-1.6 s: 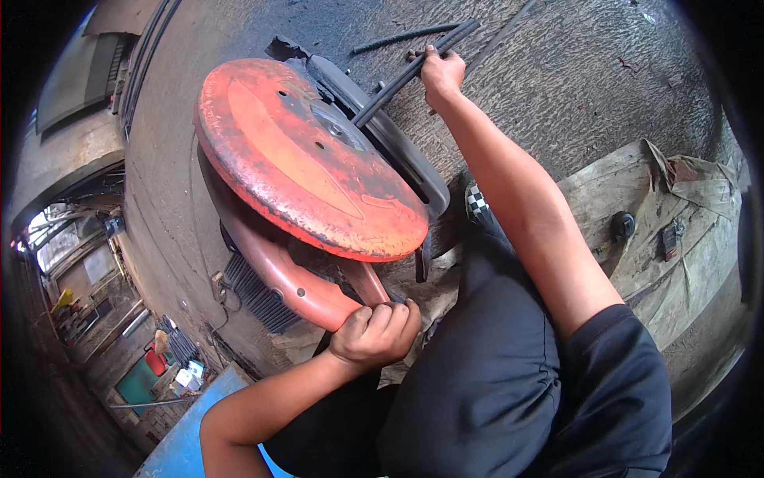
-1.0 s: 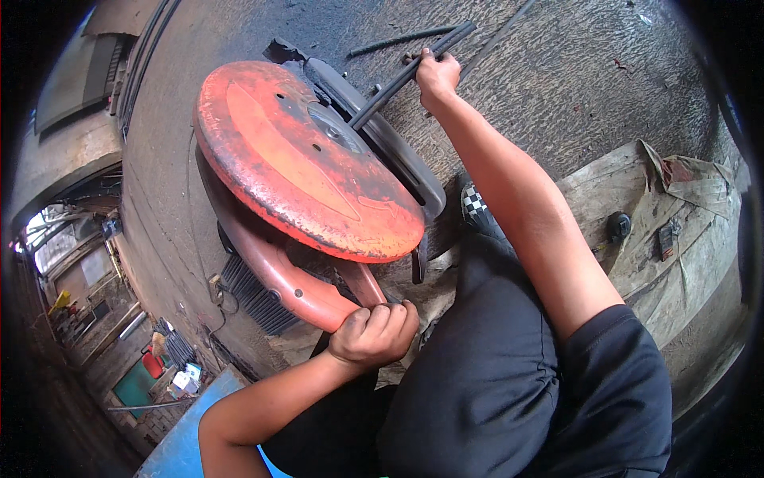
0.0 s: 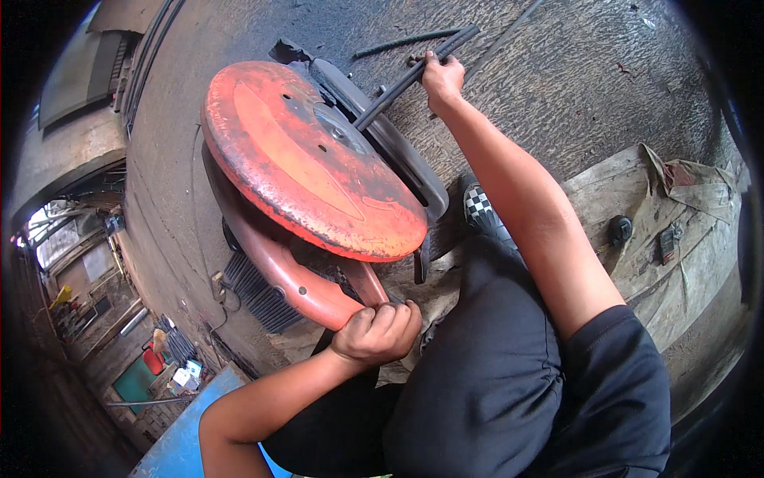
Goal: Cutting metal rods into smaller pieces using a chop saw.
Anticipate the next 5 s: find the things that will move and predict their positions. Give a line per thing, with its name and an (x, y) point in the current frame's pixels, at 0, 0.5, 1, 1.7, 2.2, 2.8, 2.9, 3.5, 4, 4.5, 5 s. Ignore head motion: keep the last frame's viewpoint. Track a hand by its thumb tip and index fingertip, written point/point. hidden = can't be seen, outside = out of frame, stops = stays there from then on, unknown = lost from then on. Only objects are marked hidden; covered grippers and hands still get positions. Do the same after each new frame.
left hand: (407, 311)/(400, 310) (408, 311)/(401, 310) (409, 311)/(401, 311) (407, 310)/(399, 312) (408, 309)/(398, 318) (407, 308)/(398, 321) (409, 308)/(399, 321) (407, 306)/(397, 318) (401, 315)/(391, 327) (387, 324)/(377, 332) (396, 318)/(388, 327)

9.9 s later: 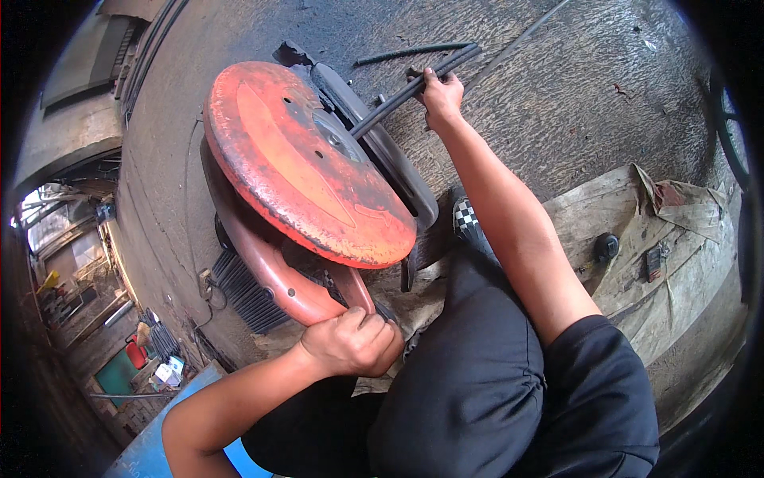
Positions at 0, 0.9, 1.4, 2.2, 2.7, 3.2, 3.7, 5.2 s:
left hand: (386, 335)/(369, 344) (372, 322)/(369, 311) (372, 319)/(366, 313) (376, 315)/(367, 314) (377, 316)/(371, 310) (371, 325)/(365, 316) (369, 322)/(367, 315) (371, 317)/(366, 315)

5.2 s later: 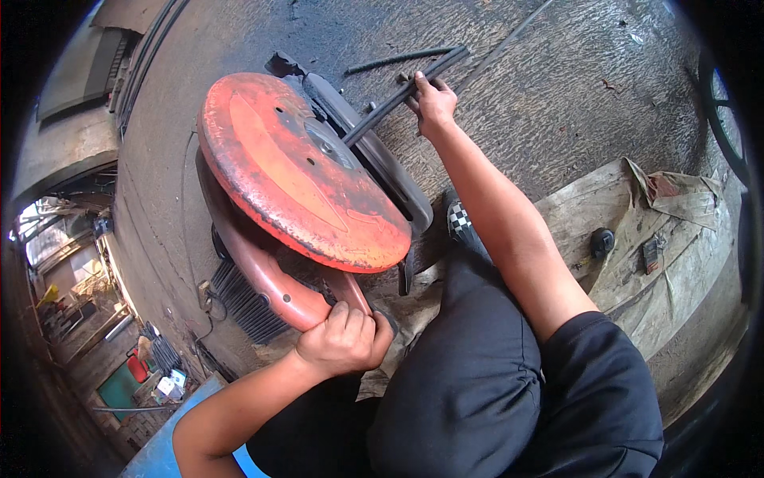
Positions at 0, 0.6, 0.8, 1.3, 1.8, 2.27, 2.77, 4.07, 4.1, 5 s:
left hand: (370, 321)/(364, 319) (375, 327)/(365, 317) (374, 326)/(364, 318) (374, 322)/(366, 318) (373, 319)/(366, 319) (380, 343)/(377, 330) (406, 281)/(423, 279) (397, 276)/(400, 273) (399, 276)/(404, 272) (407, 262)/(396, 261)

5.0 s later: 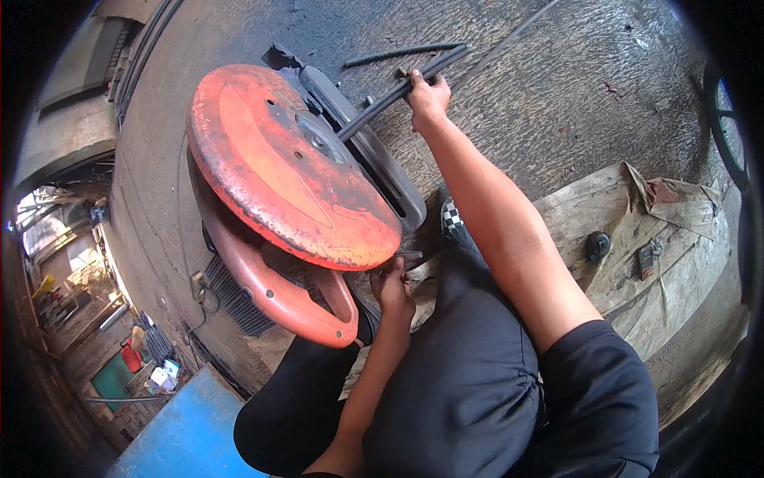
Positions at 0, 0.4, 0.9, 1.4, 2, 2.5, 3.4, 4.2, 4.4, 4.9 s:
short dark metal rod: (407, 91) (408, 90) (411, 89) (412, 89) (407, 91) (410, 90) (408, 91) (411, 102) (462, 116) (426, 221)
left hand: (400, 258)/(390, 256) (402, 258)/(385, 255) (402, 257)/(390, 257) (404, 255)/(392, 255) (403, 255)/(386, 258) (404, 256)/(387, 258) (396, 253)/(381, 252) (399, 264)/(378, 251) (360, 283)/(344, 269) (297, 255)/(312, 240)
right hand: (414, 70)/(419, 73) (417, 68)/(429, 70) (416, 69)/(431, 69) (418, 71)/(427, 69) (414, 72)/(422, 69) (416, 71)/(419, 70) (413, 69)/(413, 70) (438, 81)/(437, 82) (470, 103)/(469, 108) (455, 323)/(479, 293)

